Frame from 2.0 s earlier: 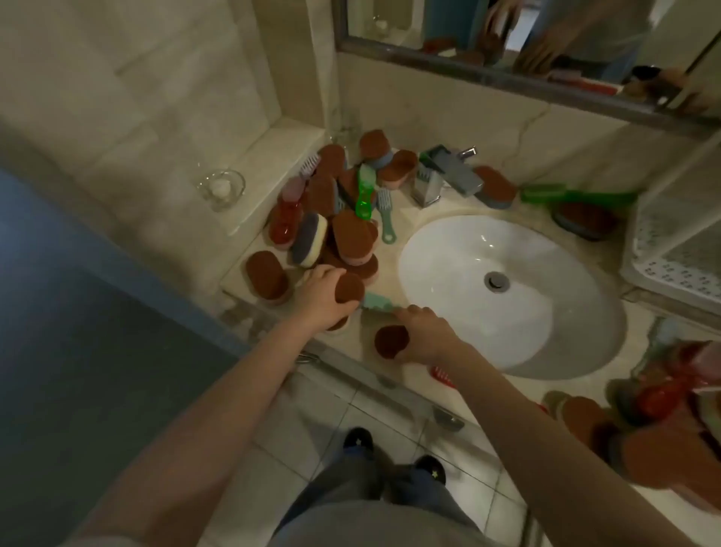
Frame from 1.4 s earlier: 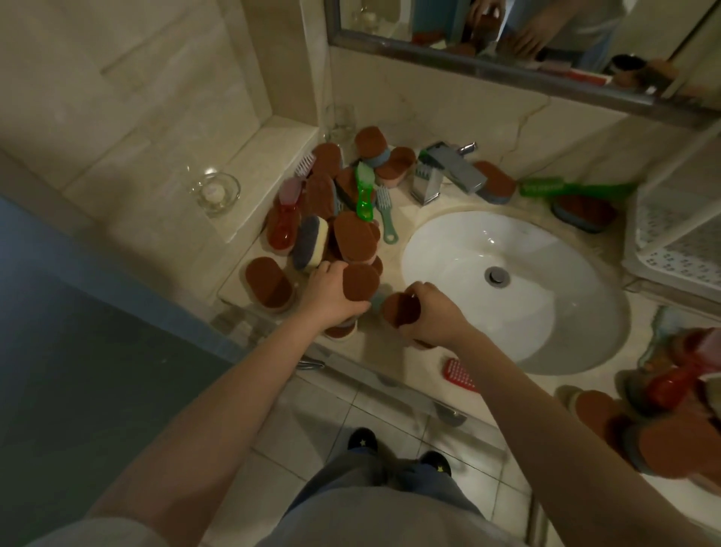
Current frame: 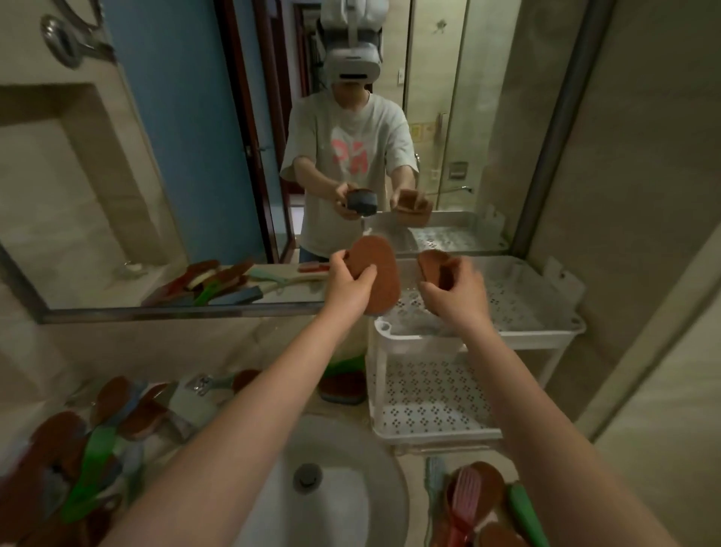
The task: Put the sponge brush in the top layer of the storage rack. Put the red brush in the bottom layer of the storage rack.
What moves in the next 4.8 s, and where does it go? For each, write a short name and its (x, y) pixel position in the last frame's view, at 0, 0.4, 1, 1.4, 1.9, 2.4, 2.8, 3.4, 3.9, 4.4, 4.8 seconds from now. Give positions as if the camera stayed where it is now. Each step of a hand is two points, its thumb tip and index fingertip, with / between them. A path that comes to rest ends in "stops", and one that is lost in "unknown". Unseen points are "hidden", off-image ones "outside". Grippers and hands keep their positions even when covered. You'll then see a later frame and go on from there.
brown sponge brush with blue base: (373, 274) (407, 282) (415, 290) (459, 286) (466, 284) (468, 278) stops
brown sponge brush with pink base: (436, 271) (445, 288) (454, 285) (501, 278) (504, 278) (508, 284) stops
red brush: (462, 513) (462, 513) (462, 513) (462, 513) (462, 513) (462, 513) (462, 513) (461, 508) (428, 503) (267, 513) outside
left hand: (372, 260)/(352, 248) (410, 264)/(385, 258) (433, 296)/(420, 281) (475, 295)/(466, 276) (482, 293)/(470, 267) (391, 312)/(392, 293) (357, 422)/(359, 414) (386, 525)/(387, 530) (407, 500)/(404, 498) (271, 509)/(279, 510) outside
right hand: (419, 281)/(443, 262) (447, 286)/(458, 277) (447, 300)/(449, 285) (491, 288)/(492, 284) (496, 283)/(495, 277) (443, 319)/(442, 307) (415, 425)/(412, 422) (446, 536)/outside (413, 530)/(436, 543) outside outside

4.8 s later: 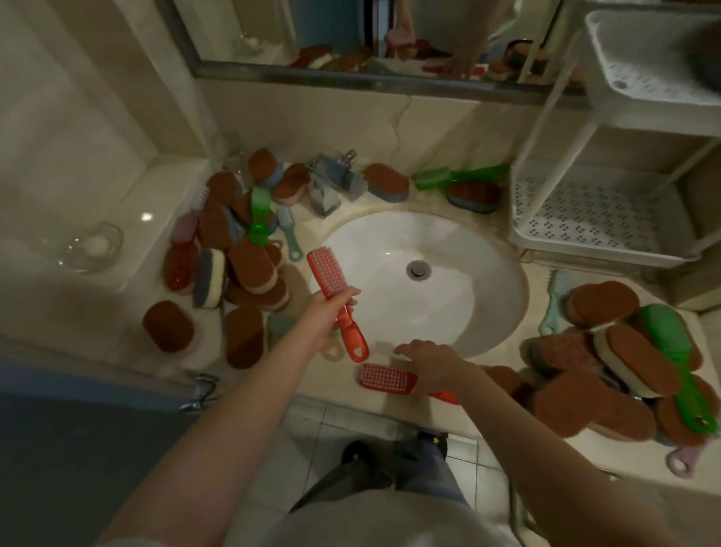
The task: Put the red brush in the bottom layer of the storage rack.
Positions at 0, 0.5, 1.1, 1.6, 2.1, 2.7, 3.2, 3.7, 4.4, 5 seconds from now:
red brush: (339, 302) (345, 296) (488, 273) (544, 252) (538, 253) (543, 249) (553, 245) (585, 214) (627, 208) (631, 211)
red brush: (415, 385) (418, 316) (567, 276) (620, 244) (629, 246) (664, 228) (664, 217) (658, 213) stops
left hand: (357, 291)/(357, 293) (360, 284)/(363, 283) (519, 271)/(520, 261) (585, 246)/(590, 237) (577, 248)/(580, 240) (581, 242)/(581, 232) (587, 237)/(586, 230) (625, 211)/(611, 199) (590, 237)/(575, 238) (598, 246)/(594, 244)
right hand: (408, 395)/(394, 348) (414, 328)/(418, 327) (558, 285)/(576, 266) (611, 238)/(639, 241) (648, 256)/(634, 281) (669, 244)/(660, 257) (668, 240)/(658, 245) (641, 248)/(620, 265) (645, 234)/(638, 248) (647, 246)/(652, 248)

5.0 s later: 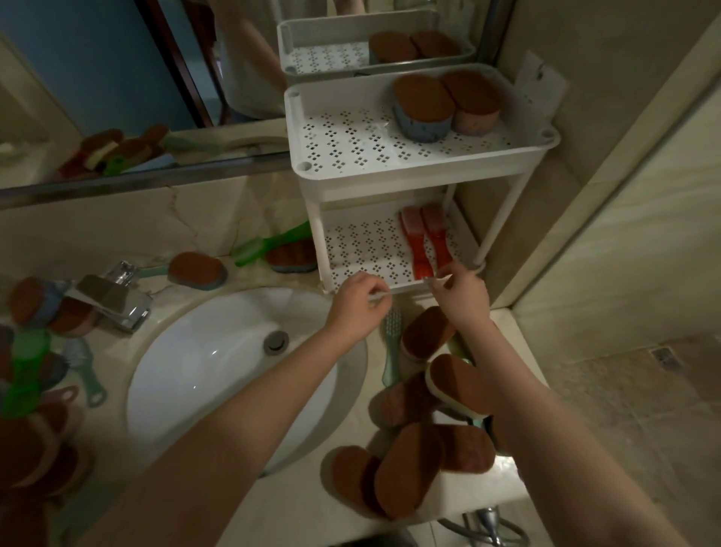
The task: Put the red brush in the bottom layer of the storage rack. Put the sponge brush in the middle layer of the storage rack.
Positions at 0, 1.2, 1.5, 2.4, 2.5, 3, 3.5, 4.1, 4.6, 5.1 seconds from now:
brown sponge brush with yellow layer: (458, 387) (443, 370) (444, 357) (381, 80) (372, 86) (359, 108) (377, 112) stops
brown sponge brush with blue base: (408, 468) (408, 465) (396, 419) (301, 104) (298, 101) (294, 96) (336, 131) (335, 129) (336, 121) (328, 111)
left hand: (388, 294)/(386, 291) (439, 495)/(416, 413) (429, 429)/(391, 364) (326, 59)/(260, 42) (320, 53)/(253, 43) (311, 45)/(254, 52) (362, 96)/(305, 64) (350, 135)/(338, 101) (346, 126)/(338, 97) (305, 115)/(295, 113)
right hand: (431, 277)/(439, 276) (434, 342)/(463, 319) (431, 324)/(465, 315) (360, 19)/(407, 22) (345, 39)/(384, 36) (342, 122)/(345, 97) (378, 86)/(367, 94) (374, 94)/(366, 94) (366, 106)/(372, 94) (379, 114)/(380, 94)

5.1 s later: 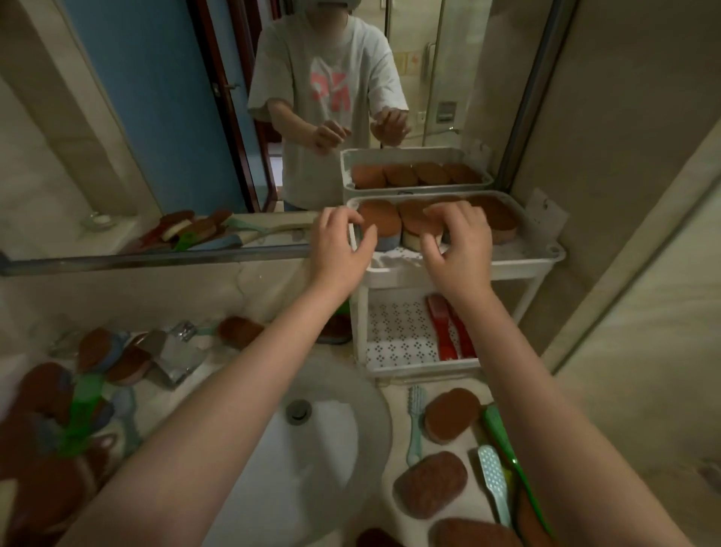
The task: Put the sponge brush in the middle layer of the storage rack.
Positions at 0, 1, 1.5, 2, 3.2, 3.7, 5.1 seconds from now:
worn brown sponge brush with gray base: (430, 484) (423, 490) (403, 440) (397, 443) (471, 241) (492, 242) (507, 243)
brown sponge brush with yellow layer: (379, 539) (379, 539) (379, 539) (359, 535) (405, 228) (419, 236) (428, 248)
left hand: (371, 225)/(362, 222) (398, 469)/(378, 466) outside/(384, 499) outside/(357, 492) (405, 246)/(384, 205) (421, 252)/(403, 214) (421, 361)/(416, 354)
right hand: (426, 229)/(427, 215) (442, 504)/(418, 457) (402, 458)/(419, 421) (389, 455)/(414, 426) (474, 252)/(462, 235) (485, 236)/(472, 246) (444, 382)/(455, 362)

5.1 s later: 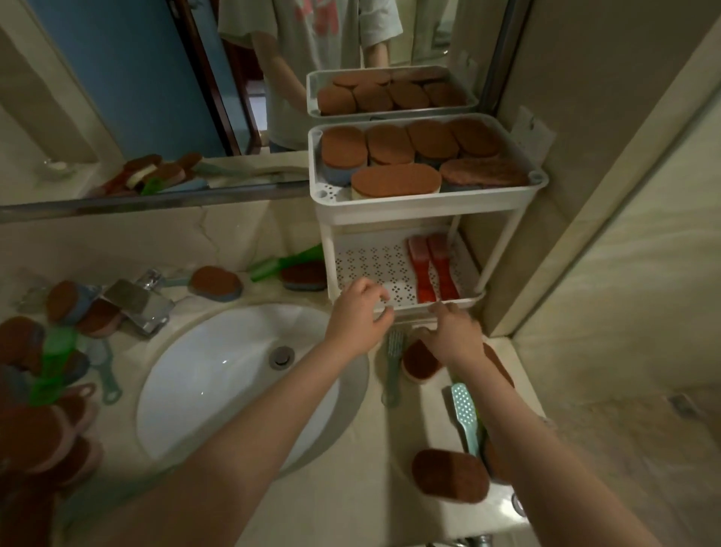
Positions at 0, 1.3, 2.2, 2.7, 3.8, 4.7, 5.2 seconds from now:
brown sponge brush with pink base: (424, 356) (350, 347) (307, 339) (297, 289) (293, 272) (406, 132) (496, 100)
pale green small brush: (393, 365) (393, 365) (363, 366) (359, 261) (347, 281) stops
left hand: (392, 304)/(387, 297) (353, 349)/(341, 340) (311, 342)/(300, 338) (300, 290)/(290, 288) (282, 269)/(278, 255) (406, 73)/(383, 88) (421, 146)/(417, 156)
right hand: (418, 325)/(431, 305) (403, 352)/(411, 355) (389, 378)/(386, 377) (368, 285)/(368, 280) (340, 250)/(331, 242) (405, 161)/(428, 116) (479, 99)/(513, 90)

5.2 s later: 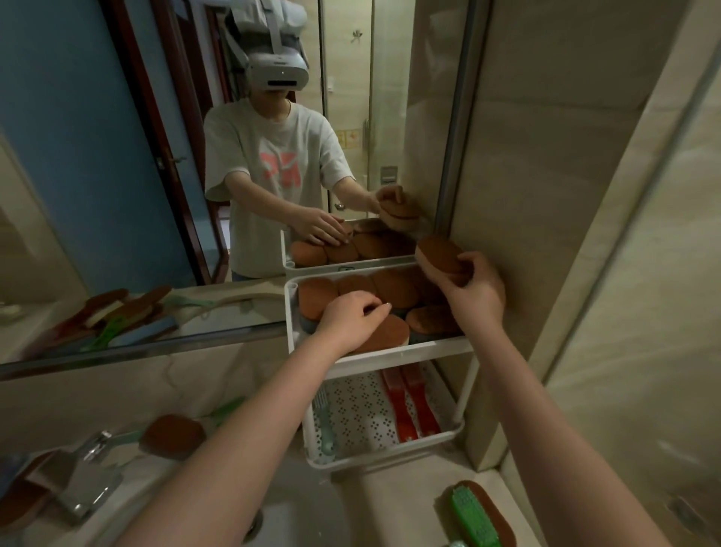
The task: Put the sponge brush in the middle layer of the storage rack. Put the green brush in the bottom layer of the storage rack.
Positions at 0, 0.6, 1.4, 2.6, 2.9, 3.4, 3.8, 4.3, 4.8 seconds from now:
brown sponge brush with pink base: (444, 262) (433, 273) stops
bright green brush: (478, 521) (478, 521) hidden (394, 503) (363, 519) (327, 527) (291, 517) (257, 496) (255, 475)
pale green small brush: outside outside outside outside outside outside (381, 511) (355, 430) (339, 419)
left hand: (388, 302)/(384, 306) (388, 299)/(383, 303) (375, 448)/(377, 451) (393, 518)/(399, 533) (373, 535)/outside (337, 540)/outside (305, 529)/(299, 545) (271, 508)/(267, 526) (268, 487)/(264, 503)
right hand: (431, 265)/(456, 256) (426, 297)/(445, 273) (450, 471)/(461, 453) (414, 445)/(427, 451) outside/(463, 534) (391, 511)/(407, 487) (385, 455)/(377, 458) (351, 400)/(348, 400) (338, 394)/(338, 402)

